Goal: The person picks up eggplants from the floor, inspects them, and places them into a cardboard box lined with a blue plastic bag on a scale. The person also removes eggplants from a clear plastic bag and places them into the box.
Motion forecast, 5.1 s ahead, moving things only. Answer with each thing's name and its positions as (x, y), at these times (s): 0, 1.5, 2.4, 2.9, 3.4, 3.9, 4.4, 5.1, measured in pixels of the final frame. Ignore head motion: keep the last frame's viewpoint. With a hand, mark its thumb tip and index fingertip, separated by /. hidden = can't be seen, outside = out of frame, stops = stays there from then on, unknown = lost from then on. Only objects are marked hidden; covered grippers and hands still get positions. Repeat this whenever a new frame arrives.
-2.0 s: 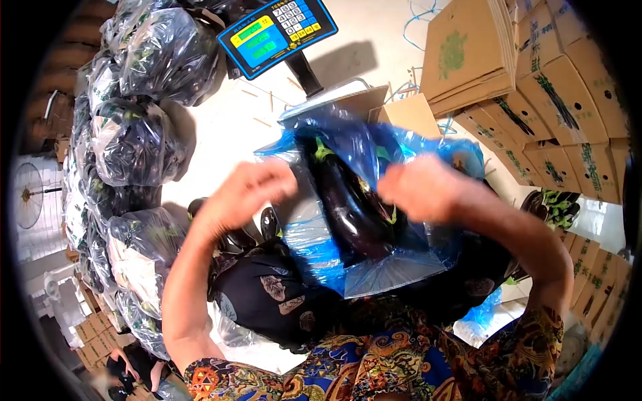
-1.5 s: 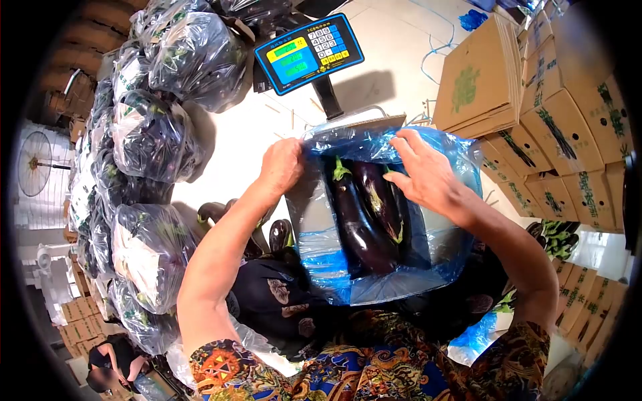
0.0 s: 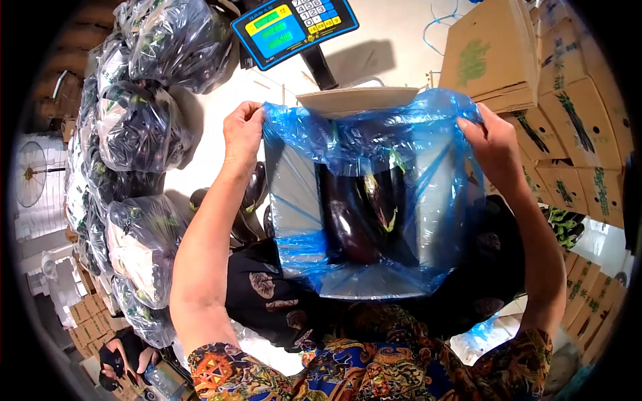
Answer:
blue plastic liner bag: (371, 192) (374, 196) (374, 180) stops
large dark eggplant: (346, 216) (356, 204) (347, 220) (133, 202) (225, 237) (213, 227) stops
left hand: (265, 108)/(267, 111) (308, 117)/(304, 73) (337, 229)/(332, 159) (109, 203)/(101, 179) (202, 226)/(198, 229) (216, 322)/(220, 316) (231, 324)/(222, 324) (262, 329)/(257, 334)
right hand: (462, 124)/(466, 120) (358, 145)/(355, 144) (352, 124)/(326, 117) (309, 160)/(306, 161) (360, 209)/(358, 202) (365, 220)/(362, 211) (356, 227)/(355, 217) (350, 240)/(353, 231)

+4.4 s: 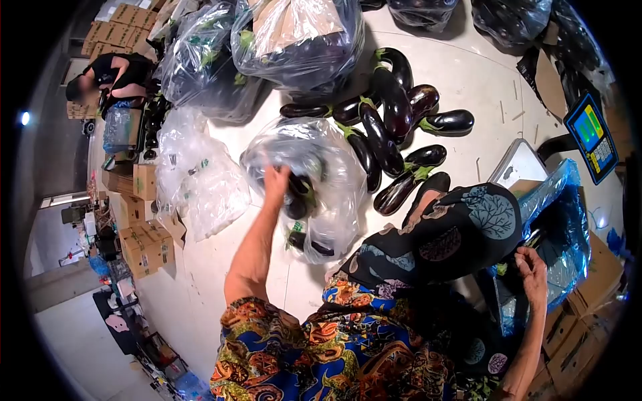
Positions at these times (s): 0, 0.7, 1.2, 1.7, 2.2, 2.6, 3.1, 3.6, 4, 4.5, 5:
large eggplant with tan scars: (295, 198) (289, 201) (258, 271) (453, 366) (557, 353) (574, 325) (582, 302) (551, 283) (552, 263) (537, 264) (524, 267)
clear plastic bag: (306, 185) (305, 189) (320, 198) stops
left hand: (288, 167)/(273, 154) (295, 199)/(279, 195) (258, 228)/(278, 240) (404, 316)/(415, 294) (531, 347)/(562, 259) (580, 294)/(582, 240) (595, 283)/(588, 271) (555, 278)/(559, 249) (564, 257)/(559, 224) (552, 253)/(547, 226) (536, 247)/(543, 213)
right hand: (520, 259)/(519, 253) (511, 261)/(511, 256) (511, 266)/(511, 257) (461, 384)/(510, 345) (509, 365)/(543, 309) (524, 331)/(569, 318) (547, 314)/(581, 299) (529, 311)/(537, 304) (525, 275)/(529, 266) (525, 267)/(550, 245) (523, 266)/(541, 242)

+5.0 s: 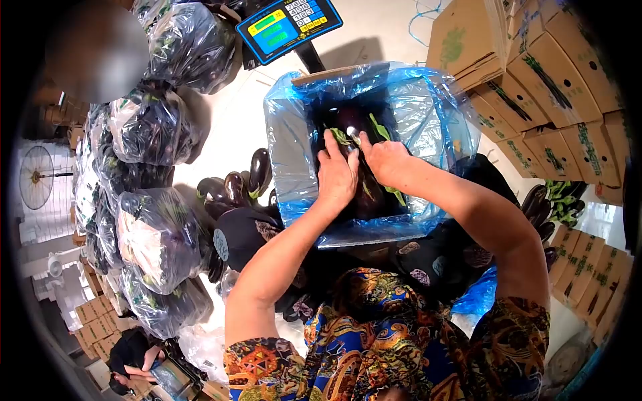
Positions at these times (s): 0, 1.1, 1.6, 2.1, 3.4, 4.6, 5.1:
large eggplant with tan scars: (359, 180) (332, 160) (332, 160) (332, 160) hidden hidden hidden
clear plastic bag: (237, 313) (237, 313) (237, 313) (237, 313) (250, 304) (255, 304) (245, 307)
purple eggplant with fine scratches: hidden hidden hidden hidden hidden (257, 324) (265, 310)
left hand: (354, 151)/(321, 133) (369, 193)/(365, 157) (368, 216)/(387, 184) (344, 224)/(360, 180) (262, 307)/(253, 301) (232, 327)/(232, 325) (263, 315)/(269, 311)
right hand: (380, 166)/(365, 132) (381, 161)/(373, 133) (373, 168)/(375, 137) (364, 171)/(365, 142) (256, 264)/(246, 251) (223, 291)/(227, 293) (225, 288)/(228, 289)

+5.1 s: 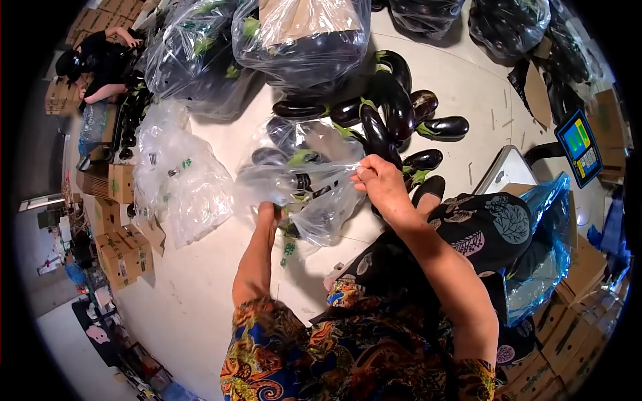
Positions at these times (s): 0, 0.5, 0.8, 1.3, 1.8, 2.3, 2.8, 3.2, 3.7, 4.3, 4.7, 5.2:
clear plastic bag: (301, 182) (295, 186) (313, 179) (313, 179) (313, 179) (313, 179) (313, 179) (313, 179) (313, 179) (313, 179) (314, 179) (310, 176)
purple eggplant with fine scratches: (286, 195) (339, 232) (361, 191) (364, 194) (405, 176) (420, 198) stops
slender dark eggplant: (299, 108) (299, 108) (299, 108) (299, 108) (299, 108) (299, 108) (303, 113) (324, 96) (426, 135) (437, 143) (437, 138) hidden
left hand: (271, 192)/(277, 194) (309, 288)/(337, 266) (338, 237)/(349, 210) (351, 238)/(353, 216) (383, 201)/(377, 186) (333, 116)/(331, 108) (321, 110)/(319, 108) (301, 93)/(295, 89) (375, 131)/(366, 107) (387, 129)/(382, 115) (339, 209)/(326, 200) (369, 197)/(360, 165)
right hand: (360, 167)/(356, 169) (366, 174)/(371, 157) (475, 211)/(459, 191) (495, 229)/(486, 214) (545, 197)/(536, 188) (521, 191)/(514, 185) (550, 214)/(545, 214) (543, 210)/(538, 209) (542, 233)/(537, 230) (538, 232)/(532, 228) (536, 203)/(533, 195) (370, 184)/(381, 142)

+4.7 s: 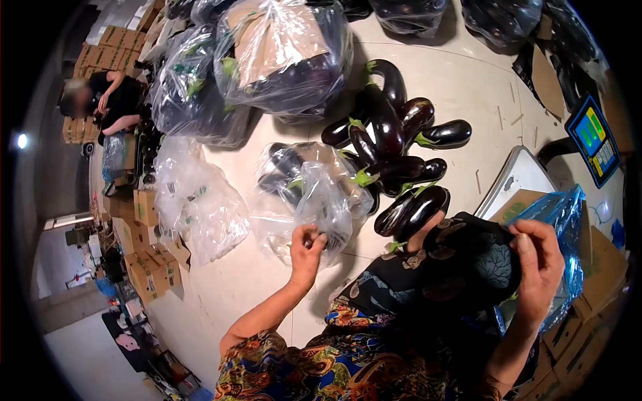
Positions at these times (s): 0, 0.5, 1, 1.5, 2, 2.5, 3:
clear plastic bag: (311, 204) (306, 202) (318, 209) (308, 208) (315, 209) (305, 208) (307, 231)
curved glossy eggplant: hidden (308, 208) (308, 208) (308, 208) (319, 226) (298, 234) (318, 185)
left hand: (326, 236)/(316, 227) (354, 224)/(346, 192) (361, 262)/(366, 241) (286, 194)/(286, 188) (327, 255)/(321, 231) (252, 217)/(301, 209) (260, 183)/(309, 187)
right hand: (519, 238)/(517, 227) (334, 221)/(343, 179) (375, 166)/(372, 173) (343, 172)/(350, 187) (361, 162)/(368, 172) (362, 205)/(334, 167) (348, 202)/(345, 188)

